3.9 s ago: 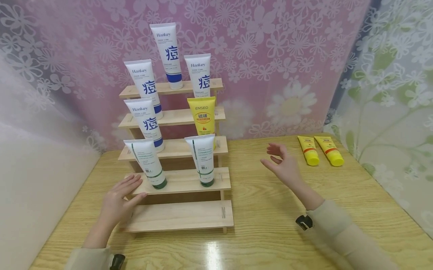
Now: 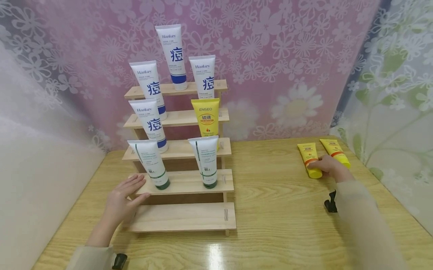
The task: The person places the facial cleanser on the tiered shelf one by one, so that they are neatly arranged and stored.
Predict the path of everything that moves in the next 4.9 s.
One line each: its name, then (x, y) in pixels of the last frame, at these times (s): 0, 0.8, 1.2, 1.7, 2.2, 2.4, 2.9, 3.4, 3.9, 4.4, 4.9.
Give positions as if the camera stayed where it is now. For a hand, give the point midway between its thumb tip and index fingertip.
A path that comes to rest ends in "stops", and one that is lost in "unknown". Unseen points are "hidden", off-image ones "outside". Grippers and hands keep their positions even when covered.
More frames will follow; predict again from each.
yellow facial cleanser tube: (310, 160) (302, 154) (296, 154) (286, 160) (277, 166) (275, 167) (270, 172) (254, 185) (229, 192) (199, 201) (177, 200)
right hand: (315, 165) (308, 160) (300, 162) (290, 169) (277, 174) (276, 173) (272, 178) (256, 190) (231, 198) (204, 208) (182, 206)

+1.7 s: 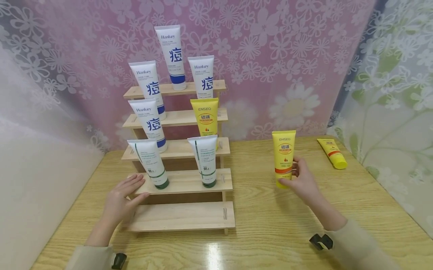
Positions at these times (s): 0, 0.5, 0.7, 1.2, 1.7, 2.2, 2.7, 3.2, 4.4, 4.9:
yellow facial cleanser tube: (284, 159) (275, 165) (273, 165) (268, 170) (253, 183) (228, 191) (198, 199) (176, 199) (150, 198) (150, 199)
right hand: (288, 167) (275, 173) (274, 172) (270, 176) (254, 189) (230, 197) (203, 206) (182, 205) (159, 205) (160, 204)

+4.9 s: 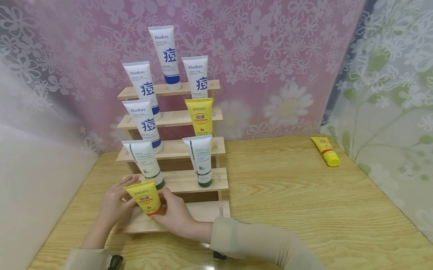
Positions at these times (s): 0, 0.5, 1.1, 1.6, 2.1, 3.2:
right hand: (156, 205) (157, 205) (180, 202) (205, 198) (230, 191) (297, 156)

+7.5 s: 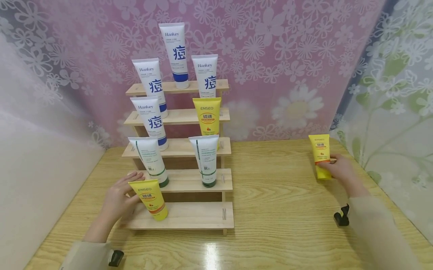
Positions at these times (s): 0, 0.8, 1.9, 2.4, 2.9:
yellow facial cleanser tube: hidden (285, 165) (214, 197) (207, 196) (209, 198)

